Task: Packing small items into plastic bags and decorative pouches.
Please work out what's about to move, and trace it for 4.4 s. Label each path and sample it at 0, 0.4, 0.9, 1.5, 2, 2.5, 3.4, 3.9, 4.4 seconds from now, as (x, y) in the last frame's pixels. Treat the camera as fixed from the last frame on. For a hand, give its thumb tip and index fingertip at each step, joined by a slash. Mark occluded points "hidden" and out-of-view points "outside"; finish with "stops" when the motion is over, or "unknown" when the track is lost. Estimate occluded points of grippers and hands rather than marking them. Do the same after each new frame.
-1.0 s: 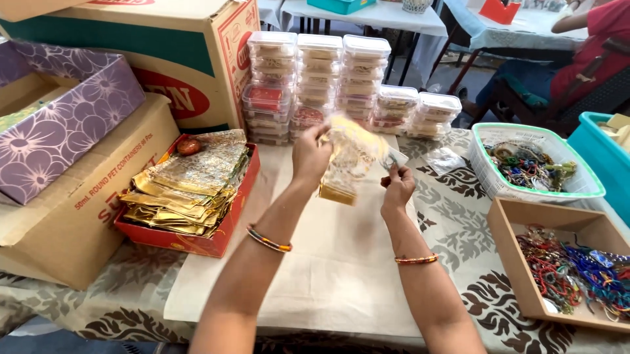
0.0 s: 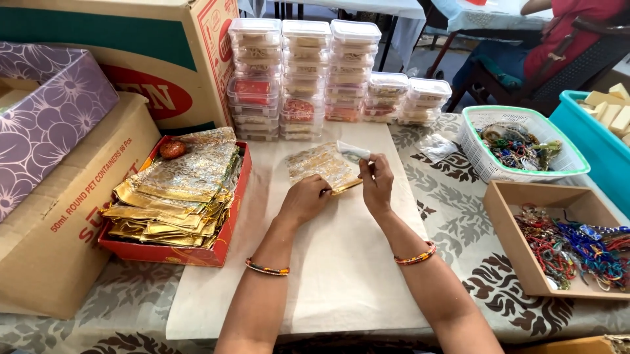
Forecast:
gold patterned sheer pouch: (321, 166) (316, 166) (312, 161) (328, 167) (308, 177) (325, 187) (331, 186) (336, 189) (322, 176)
small clear plastic packet: (353, 152) (332, 170) (332, 172) hidden hidden hidden hidden hidden hidden
left hand: (330, 194)/(329, 192) (318, 184)/(322, 177) (316, 186)/(324, 164) (340, 201)/(357, 179) (344, 189)/(343, 182) (296, 190)/(306, 165) (310, 198)/(308, 168) (310, 188)/(312, 177) (322, 178)/(317, 169)
right hand: (361, 160)/(363, 160) (346, 174)/(346, 169) (339, 182)/(336, 173) (346, 194)/(340, 185) (325, 201)/(316, 189) (338, 177)/(328, 174) (350, 164)/(330, 164) (382, 186)/(388, 177) (341, 178)/(338, 176)

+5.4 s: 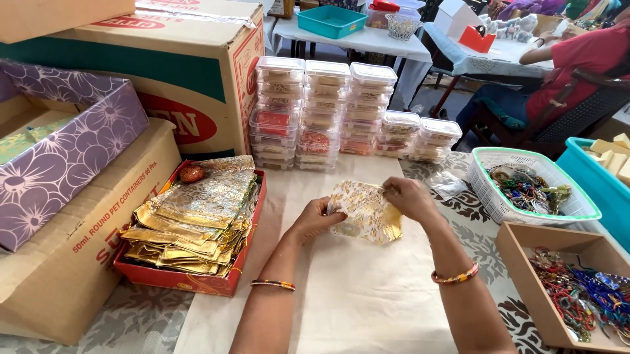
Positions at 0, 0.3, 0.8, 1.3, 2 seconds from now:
left hand: (346, 217)/(349, 208) (342, 209)/(343, 202) (335, 209)/(338, 202) (336, 210)/(334, 203) (328, 212)/(331, 207)
right hand: (381, 194)/(380, 189) (389, 191)/(397, 173) (392, 199)/(386, 179) (377, 211)/(376, 198) (389, 206)/(387, 197)

